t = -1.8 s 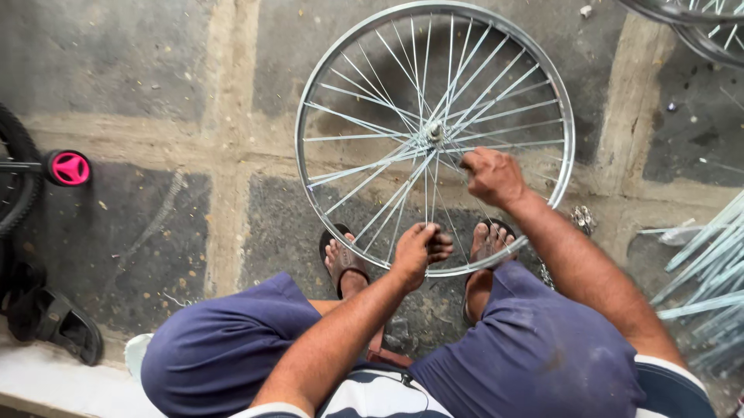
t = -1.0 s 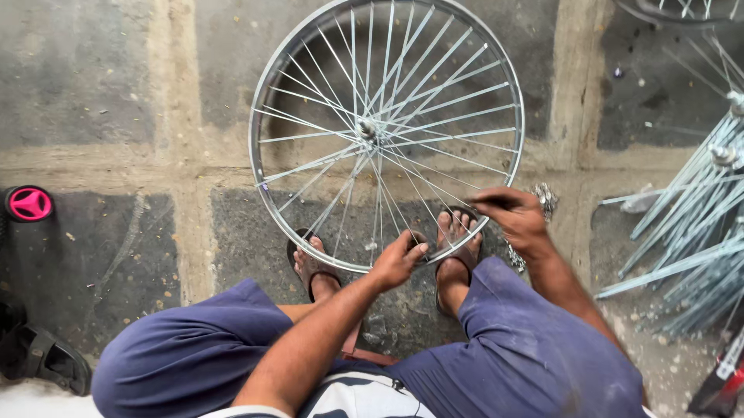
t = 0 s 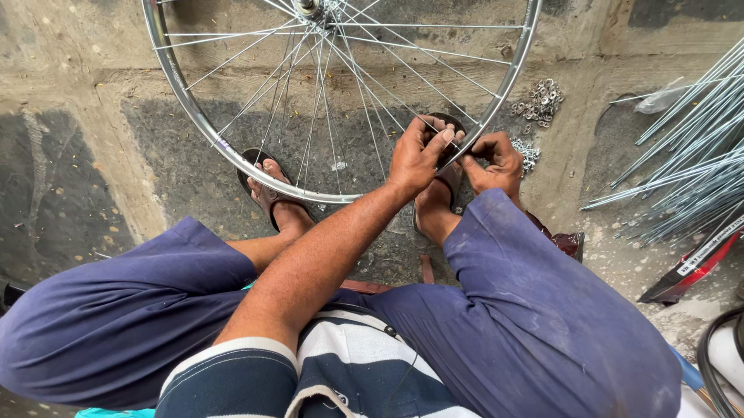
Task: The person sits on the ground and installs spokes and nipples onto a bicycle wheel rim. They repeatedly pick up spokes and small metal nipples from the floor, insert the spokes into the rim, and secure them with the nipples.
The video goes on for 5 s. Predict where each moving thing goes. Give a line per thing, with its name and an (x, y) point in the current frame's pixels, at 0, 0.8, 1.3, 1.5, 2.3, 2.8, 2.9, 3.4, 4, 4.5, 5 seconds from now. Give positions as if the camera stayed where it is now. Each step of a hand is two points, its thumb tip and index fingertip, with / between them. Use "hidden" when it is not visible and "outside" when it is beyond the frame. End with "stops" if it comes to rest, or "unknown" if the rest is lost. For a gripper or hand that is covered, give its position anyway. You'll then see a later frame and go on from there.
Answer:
left hand: (449, 132)/(443, 130) (456, 146)/(450, 141) (456, 144)/(448, 144) (455, 145)/(457, 141) (459, 140)/(449, 140) (464, 141)/(453, 139) (463, 142)/(453, 140) (453, 114)/(455, 106) (486, 152)/(488, 136) (474, 146)/(477, 132) (448, 138)/(421, 119)
right hand: (462, 154)/(476, 149) (459, 157)/(465, 148) (517, 141)/(525, 135) (534, 132)/(541, 132) (549, 146)/(552, 138) (529, 147)/(527, 145) (520, 147)/(519, 146) (512, 153)/(512, 153) (500, 148)/(498, 144) (487, 154)/(488, 143) (498, 143)/(503, 133)

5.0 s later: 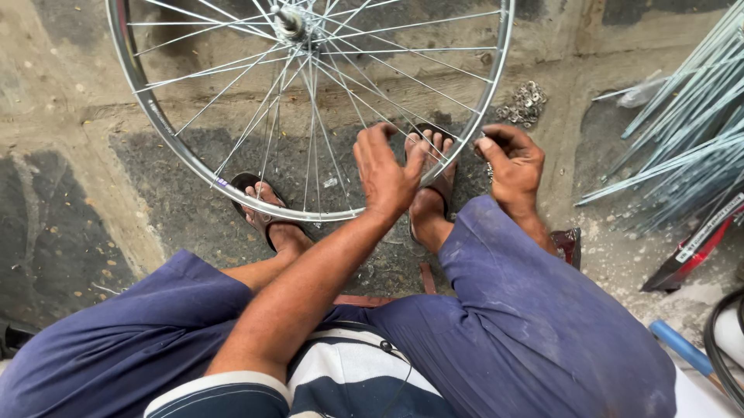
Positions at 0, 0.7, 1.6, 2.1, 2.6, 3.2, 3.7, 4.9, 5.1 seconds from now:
left hand: (428, 141)/(400, 124) (424, 152)/(410, 146) (438, 152)/(426, 134) (433, 152)/(413, 135) (430, 159)/(409, 140) (435, 156)/(412, 140) (465, 155)/(463, 134) (345, 82)/(312, 77) (341, 83)/(320, 81)
right hand: (479, 141)/(484, 131) (472, 145)/(482, 136) (444, 161)/(457, 147) (512, 143)/(518, 140) (508, 150)/(514, 150) (501, 109)/(491, 113) (485, 148)/(483, 143) (468, 143)/(472, 132) (464, 143)/(468, 132)

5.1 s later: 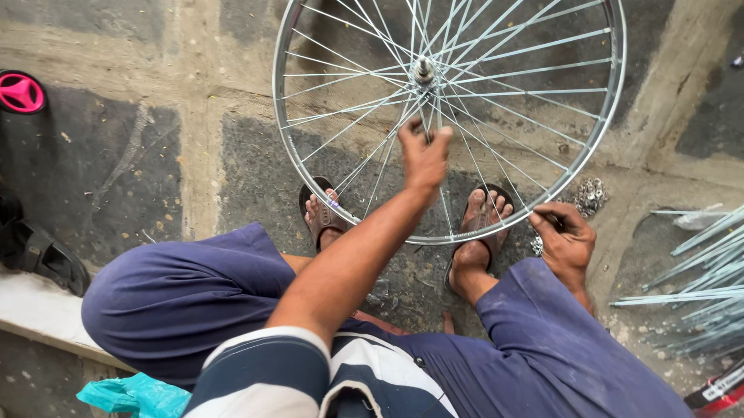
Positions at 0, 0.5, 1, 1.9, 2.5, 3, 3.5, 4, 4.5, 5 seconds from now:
spoked silver bicycle wheel: (429, 79) (424, 82) (426, 94) (423, 93) (441, 86) (454, 86) (469, 87) (457, 86) stops
left hand: (443, 133)/(424, 125) (431, 172)/(416, 167) (482, 215)/(474, 207) (491, 211)/(485, 205) (500, 219)/(504, 213) (496, 219)/(491, 215) (497, 222)/(494, 217) (498, 222)/(493, 216) (501, 220)/(500, 217) (501, 219)/(499, 217)
right hand: (532, 217)/(540, 209) (527, 215)/(533, 209) (535, 218)/(545, 211) (501, 232)/(513, 238) (500, 233)/(508, 227) (496, 232)/(507, 225) (570, 245)/(578, 242) (580, 224)/(586, 225) (576, 247)/(574, 240) (568, 232)/(569, 232)

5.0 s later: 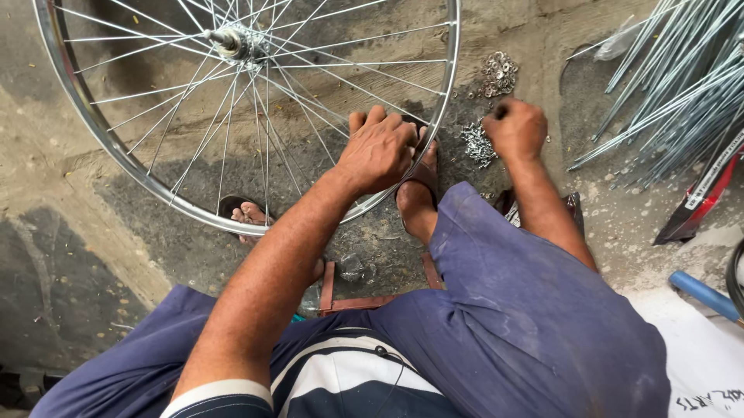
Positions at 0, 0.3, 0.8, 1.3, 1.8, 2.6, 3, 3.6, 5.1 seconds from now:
spoked silver bicycle wheel: (244, 46) (245, 48) (264, 55) (253, 64) (250, 42) (236, 54) (239, 50) (238, 49) (233, 46)
left hand: (406, 149)/(405, 146) (395, 145)/(387, 131) (395, 158)/(377, 150) (400, 146)/(386, 139) (411, 153)/(387, 137) (405, 156)/(380, 133) (407, 154)/(381, 135) (410, 150)/(383, 133) (420, 134)/(419, 120)
right hand: (491, 115)/(492, 114) (485, 128)/(486, 122) (449, 154)/(449, 143) (425, 161)/(439, 159) (425, 159)/(438, 150) (479, 83)/(476, 89) (507, 103)/(506, 99) (484, 130)/(485, 124) (431, 133)/(430, 123)

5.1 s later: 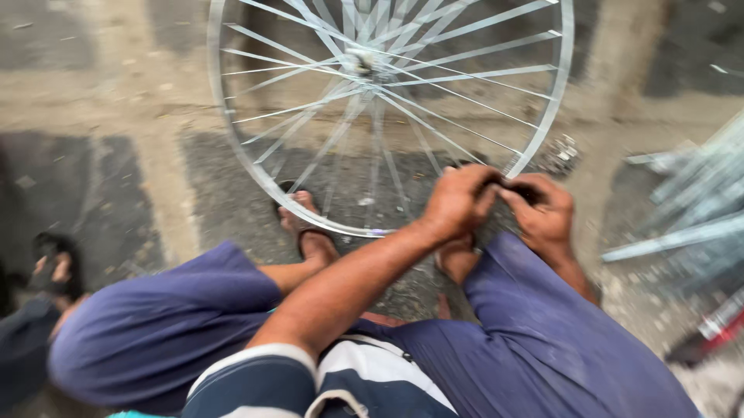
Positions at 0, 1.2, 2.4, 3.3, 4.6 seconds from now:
spoked silver bicycle wheel: (370, 67) (384, 87) (356, 34) (343, 47) (349, 71)
left hand: (498, 188)/(500, 176) (391, 130)/(372, 124) (382, 112)/(376, 109) (429, 157)/(421, 151) (437, 154)/(425, 151)
right hand: (505, 190)/(506, 182) (574, 193)/(575, 178) (513, 141)/(526, 135) (465, 156)/(469, 149) (440, 173)/(455, 172)

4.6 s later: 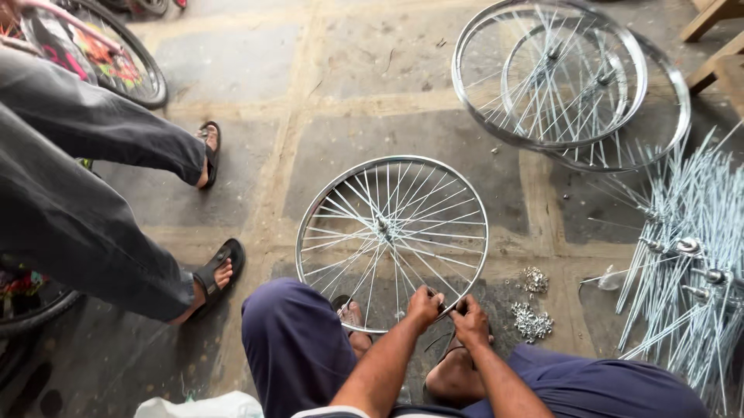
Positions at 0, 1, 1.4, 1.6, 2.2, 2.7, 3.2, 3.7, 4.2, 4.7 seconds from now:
left hand: (445, 289)/(436, 289) (438, 307)/(426, 295) (437, 303)/(424, 292) (440, 301)/(426, 290) (442, 304)/(427, 291) (443, 299)/(428, 286) (442, 296)/(429, 291) (465, 277)/(464, 268) (458, 292)/(456, 286) (457, 297)/(461, 293)
right hand: (448, 304)/(459, 302) (451, 322)/(454, 310) (526, 305)/(528, 303) (522, 302)/(523, 300) (527, 296)/(532, 296) (522, 301)/(522, 298) (508, 309)/(510, 312) (470, 267)/(471, 272) (469, 291)/(471, 290) (464, 299)/(465, 294)

